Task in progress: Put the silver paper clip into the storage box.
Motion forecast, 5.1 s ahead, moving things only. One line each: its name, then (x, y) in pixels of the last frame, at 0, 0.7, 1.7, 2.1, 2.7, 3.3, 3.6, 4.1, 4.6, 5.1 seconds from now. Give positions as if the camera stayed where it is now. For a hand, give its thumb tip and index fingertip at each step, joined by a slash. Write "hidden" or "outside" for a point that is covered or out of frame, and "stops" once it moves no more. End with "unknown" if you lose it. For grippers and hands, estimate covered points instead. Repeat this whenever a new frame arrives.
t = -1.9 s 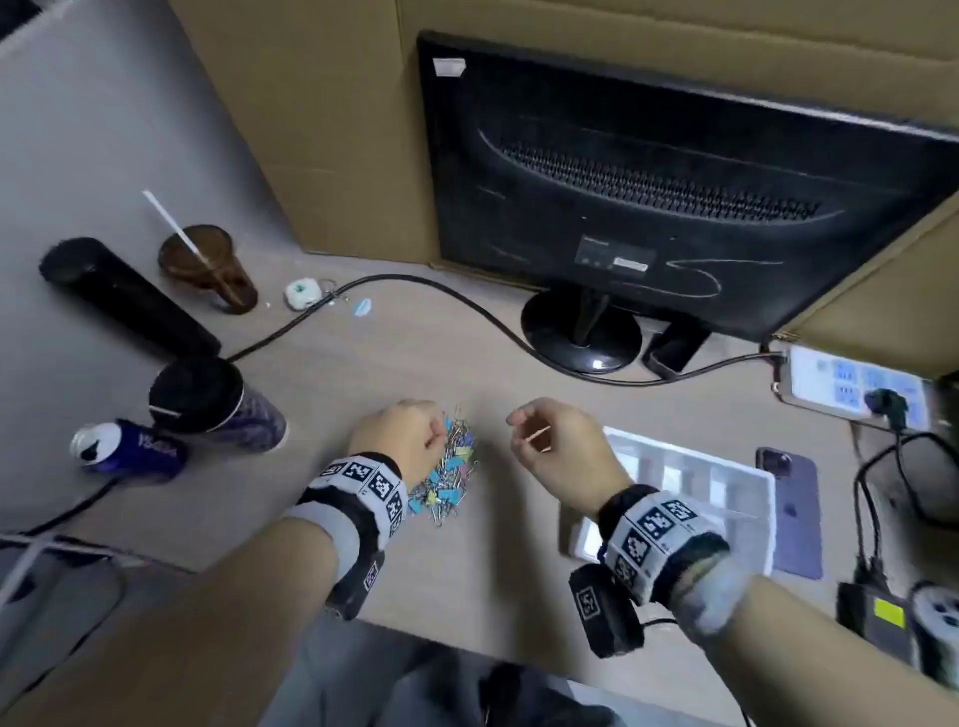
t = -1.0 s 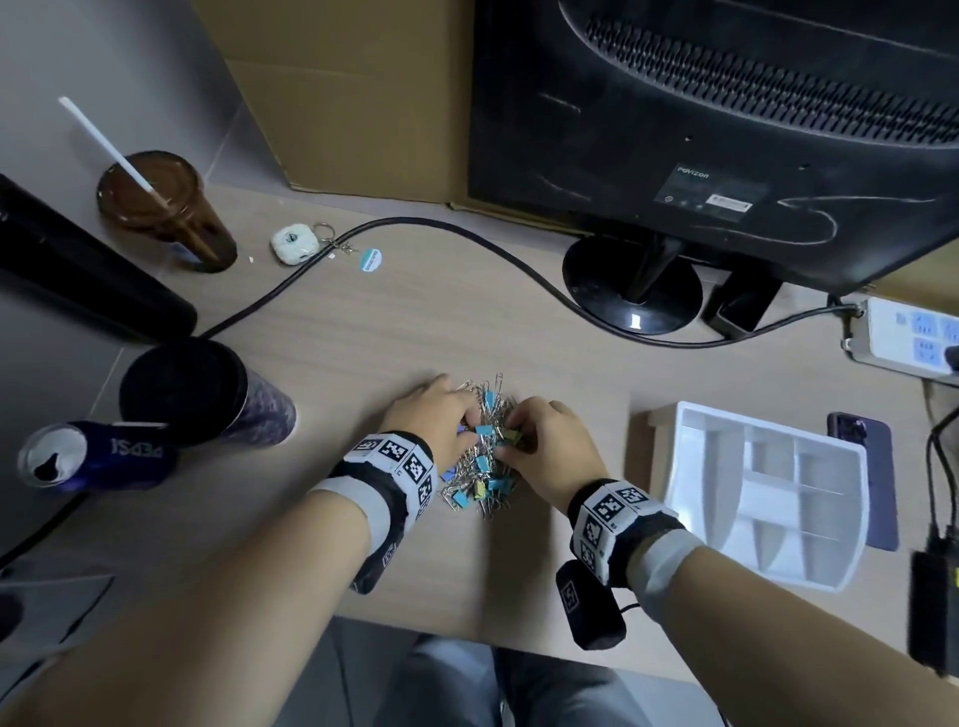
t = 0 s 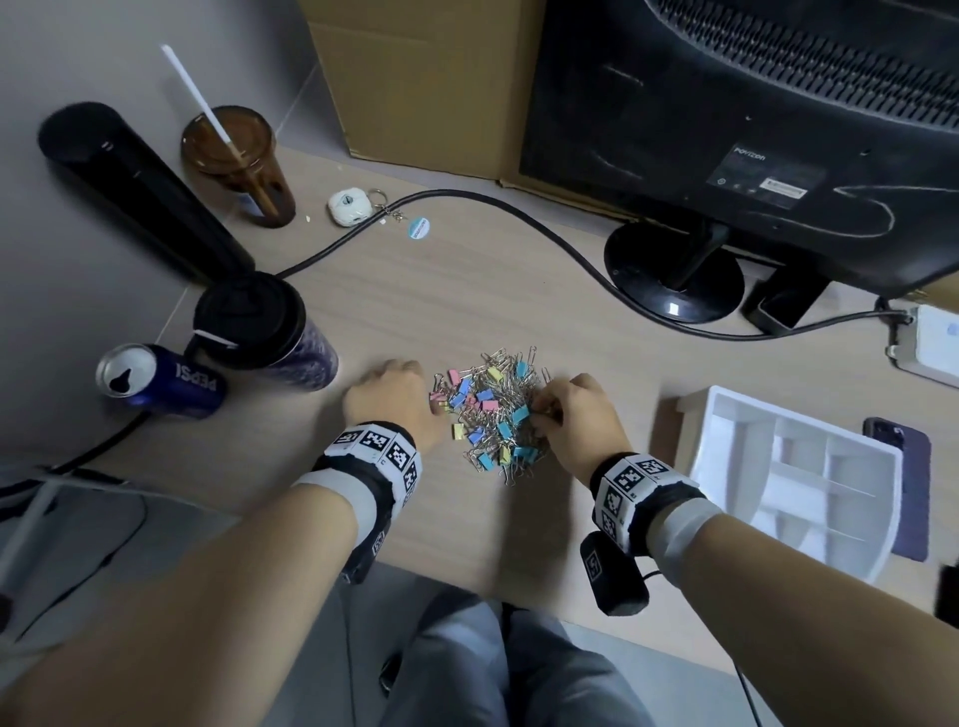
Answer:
pile of silver paper clips and colored binder clips: (491, 412) (518, 412) (490, 409) (493, 412) (510, 420) (505, 423) (506, 428) (512, 424) (519, 416) (509, 414)
left hand: (435, 401)/(418, 391) (490, 401)/(500, 385) (439, 402)/(414, 399) (453, 402)/(438, 402) (499, 395)/(479, 397) (481, 404)/(461, 408) (486, 409)/(485, 384) (489, 410)/(505, 392) (507, 438)/(511, 382) (503, 431)/(505, 391)
right hand: (543, 419)/(539, 409) (594, 397)/(595, 386) (527, 410)/(530, 390) (529, 396)/(540, 394) (537, 422)/(535, 386) (508, 416)/(507, 413) (512, 401)/(505, 404) (582, 376)/(563, 377) (538, 436)/(543, 397) (517, 414)/(509, 384)

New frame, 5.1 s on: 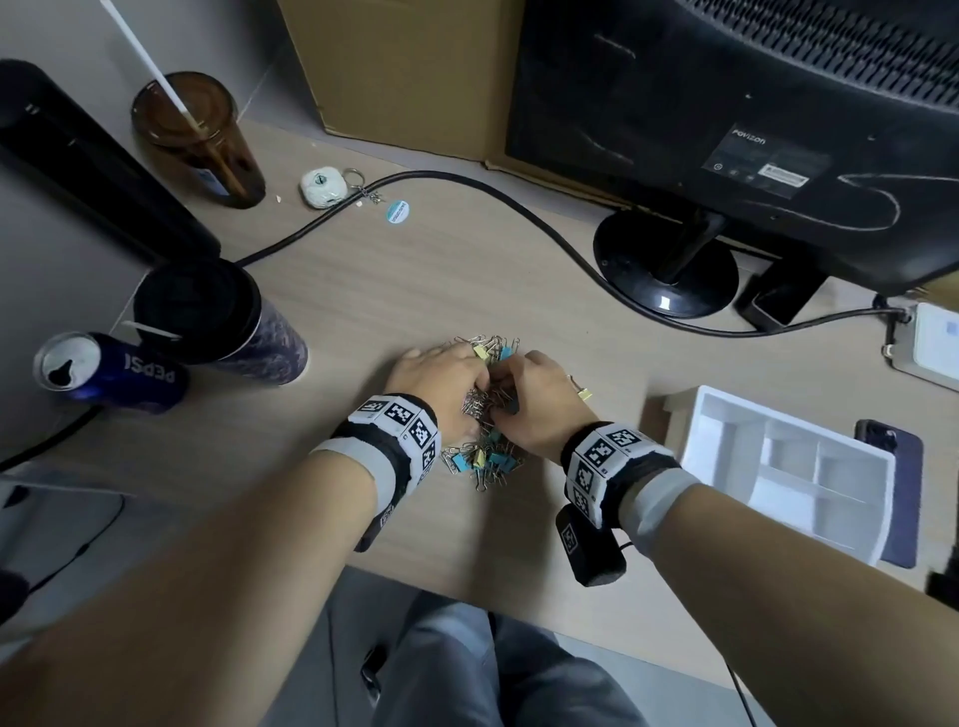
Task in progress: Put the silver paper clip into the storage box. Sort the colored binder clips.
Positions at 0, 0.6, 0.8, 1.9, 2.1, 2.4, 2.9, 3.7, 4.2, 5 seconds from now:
pile of silver paper clips and colored binder clips: (484, 414) (471, 414) (471, 414) (534, 428) (534, 428) (534, 428) (534, 428) (534, 428) (534, 428) (480, 413)
small bunch of silver paper clips: hidden hidden hidden (544, 385) (613, 383) (729, 438) (695, 473) stops
small bunch of silver paper clips: hidden hidden hidden (504, 381) (554, 384) (654, 407) (695, 442) (711, 465) (702, 446) (702, 446)
left hand: (482, 429)/(485, 387) (462, 399)/(461, 396) (459, 398)/(461, 397) (490, 389)/(492, 388) (544, 387)/(544, 386) (652, 408)/(649, 402) (696, 440)/(696, 438) (732, 463)/(727, 443) (696, 435)/(704, 435) (474, 486)/(476, 455)
right hand: (496, 411)/(489, 380) (490, 409)/(488, 393) (495, 403)/(495, 396) (552, 377)/(559, 378) (624, 377)/(629, 379) (742, 433)/(740, 438) (742, 461)/(719, 470) (841, 466)/(806, 452) (792, 431)/(779, 428) (502, 485)/(491, 456)

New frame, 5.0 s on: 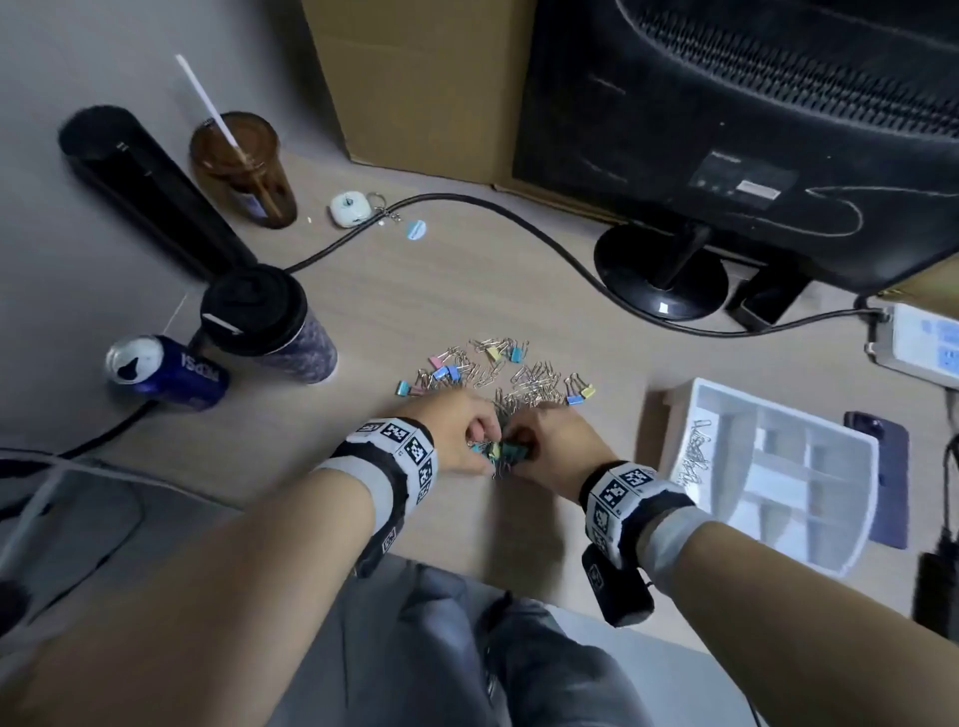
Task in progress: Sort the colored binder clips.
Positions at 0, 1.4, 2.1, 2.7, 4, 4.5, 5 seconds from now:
pile of silver paper clips and colored binder clips: (499, 397) (468, 395) (465, 395) (464, 399) (485, 397) (485, 395) (493, 398)
left hand: (493, 470)/(493, 442) (391, 387)/(403, 384) (427, 396)/(405, 402) (404, 415)/(390, 419) (452, 417)/(455, 409) (460, 425)/(450, 411) (473, 427)/(464, 418)
right hand: (518, 471)/(506, 444) (492, 415)/(497, 397) (486, 408)/(493, 387) (492, 393)/(491, 384) (504, 413)/(518, 405) (494, 408)/(510, 411) (599, 383)/(606, 379)

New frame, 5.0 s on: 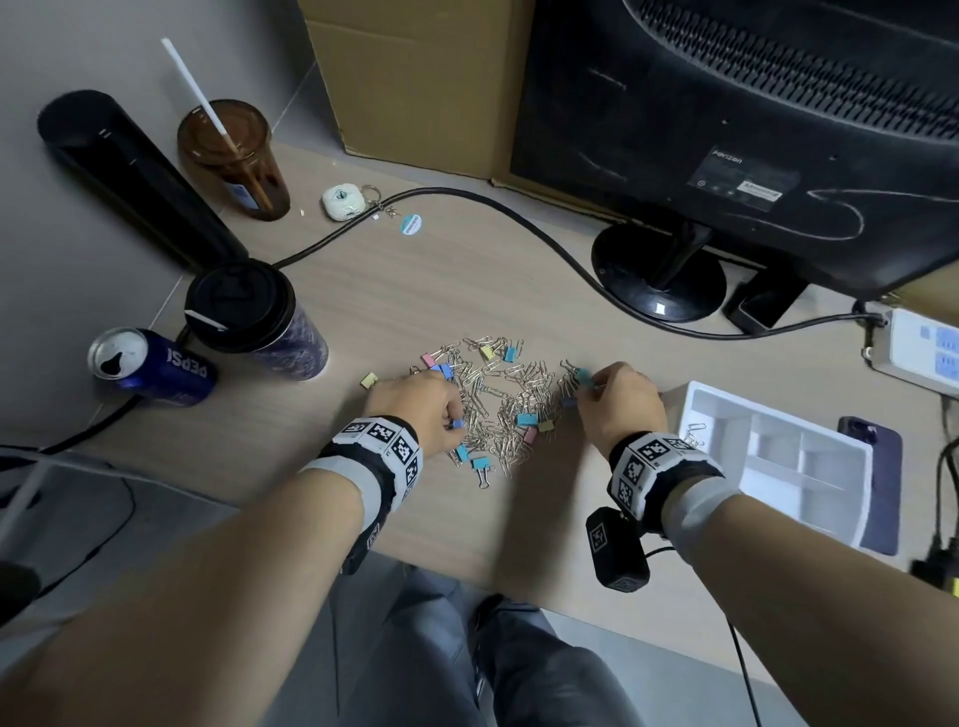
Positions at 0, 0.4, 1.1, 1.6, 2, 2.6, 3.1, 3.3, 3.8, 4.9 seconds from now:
pile of silver paper clips and colored binder clips: (491, 402) (491, 402) (491, 402) (491, 402) (491, 402) (491, 402) (460, 400) (457, 399) (481, 401) (484, 400)
teal binder clip: hidden hidden hidden hidden hidden (527, 421) (524, 426) (523, 428) (521, 433) (540, 347)
teal binder clip: (481, 463) (481, 463) (481, 463) (478, 465) (518, 412) (583, 380) hidden hidden hidden hidden
teal binder clip: (462, 453) (462, 453) (462, 453) (462, 453) (463, 451) (463, 435) (368, 427) (376, 425) hidden hidden
blue binder clip: (457, 424) (456, 428) hidden hidden hidden hidden (407, 449) stops
left hand: (464, 429)/(455, 420) (458, 433)/(450, 421) (433, 440)/(432, 432) (432, 446)/(431, 439) (476, 460)/(463, 440) (469, 440)/(465, 430) (379, 421)/(370, 418) (385, 419)/(379, 410) (451, 398)/(455, 380) (456, 407)/(449, 396)
right hand: (592, 386)/(599, 383) (535, 437)/(521, 421) (519, 436)/(495, 418) (481, 481)/(485, 461) (512, 419)/(525, 420) (578, 397)/(579, 374) (488, 477)/(481, 387) (481, 443)/(478, 381) (521, 427)/(531, 388) (541, 355)/(559, 352)

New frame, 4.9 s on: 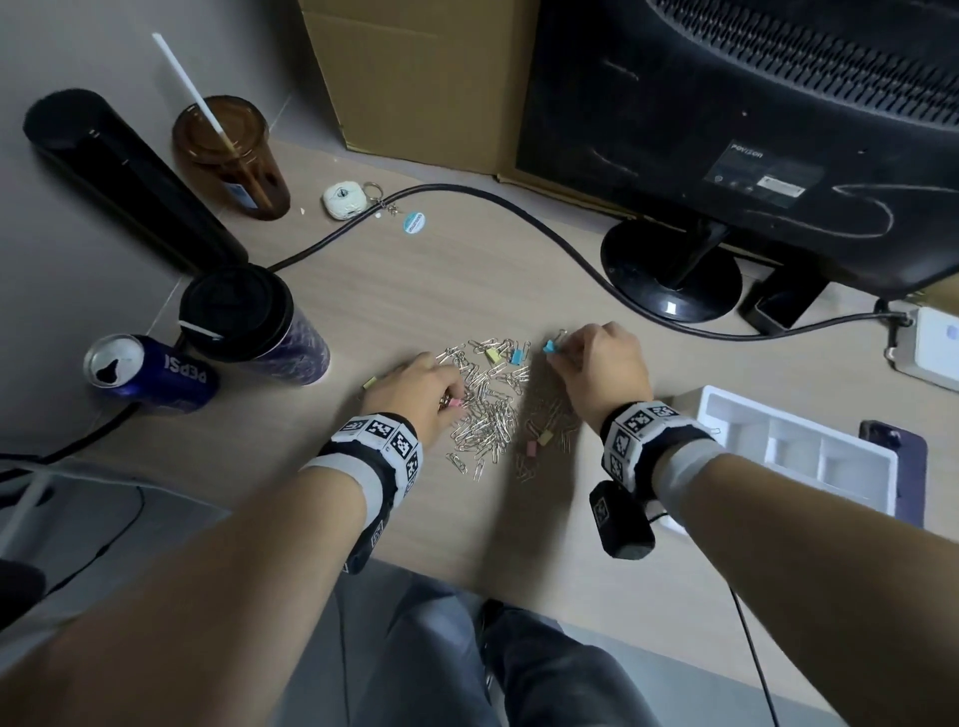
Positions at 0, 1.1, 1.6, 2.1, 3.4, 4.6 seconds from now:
pile of silver paper clips and colored binder clips: (491, 402) (476, 403) (495, 407) (502, 413) (474, 391) (452, 391)
pink binder clip: (454, 402) (400, 394) hidden hidden hidden hidden
left hand: (462, 409)/(455, 398) (414, 401)/(405, 392) (479, 435)/(474, 393) (487, 459)/(492, 387) (469, 427)/(475, 357) (419, 364)/(417, 353)
right hand: (551, 355)/(570, 352) (502, 479)/(511, 407) (536, 456)/(539, 443) (500, 457)/(515, 390) (480, 438)/(484, 369) (451, 438)/(465, 369)

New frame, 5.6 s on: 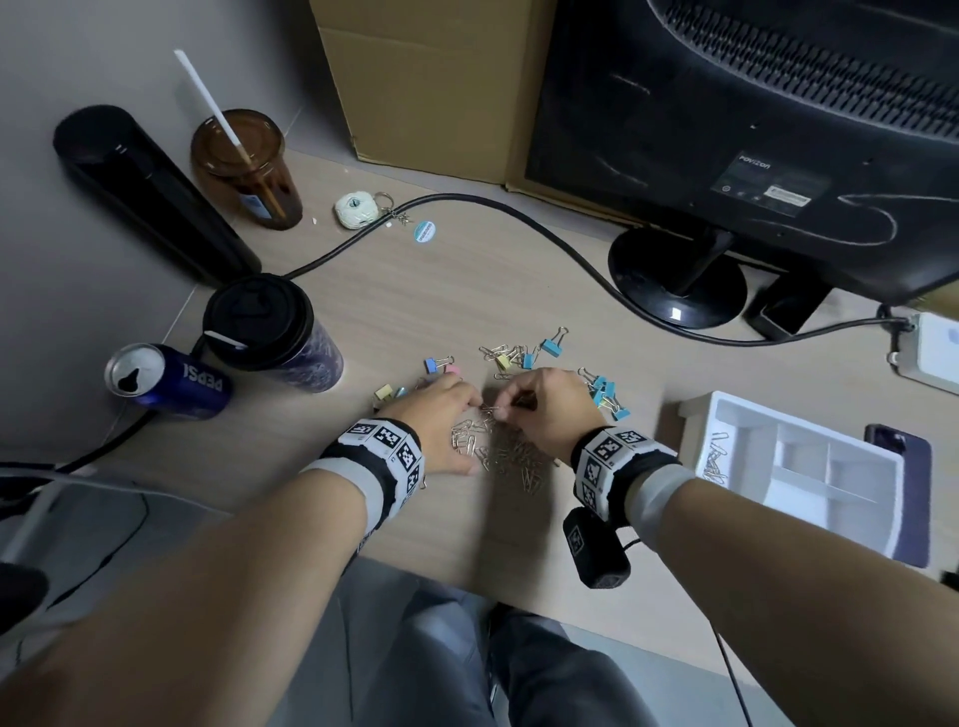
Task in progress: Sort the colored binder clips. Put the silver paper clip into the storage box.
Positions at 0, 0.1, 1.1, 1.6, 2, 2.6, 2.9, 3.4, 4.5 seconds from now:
pile of silver paper clips and colored binder clips: (491, 438) (504, 439) (593, 448) stops
bunch of silver paper clips: (491, 408) (503, 406) (570, 408) (710, 384) (728, 434) (720, 456) stops
bunch of silver paper clips: hidden hidden (528, 445) (607, 442) (680, 438) (697, 429) (750, 445) (737, 455) hidden
left hand: (480, 468)/(477, 402) (488, 476)/(487, 402) (523, 457)/(511, 440) (625, 428)/(597, 417) (681, 452)/(652, 442) (691, 444)/(669, 435) (755, 446)/(734, 433) (739, 449)/(745, 436) (542, 380)/(544, 388)
right hand: (498, 415)/(500, 415) (508, 412)/(512, 413) (566, 416)/(571, 417) (710, 393)/(717, 398) (733, 438)/(741, 448) (750, 424)/(747, 441) (825, 409)/(808, 423) (839, 413)/(819, 426) (612, 386)/(599, 368)

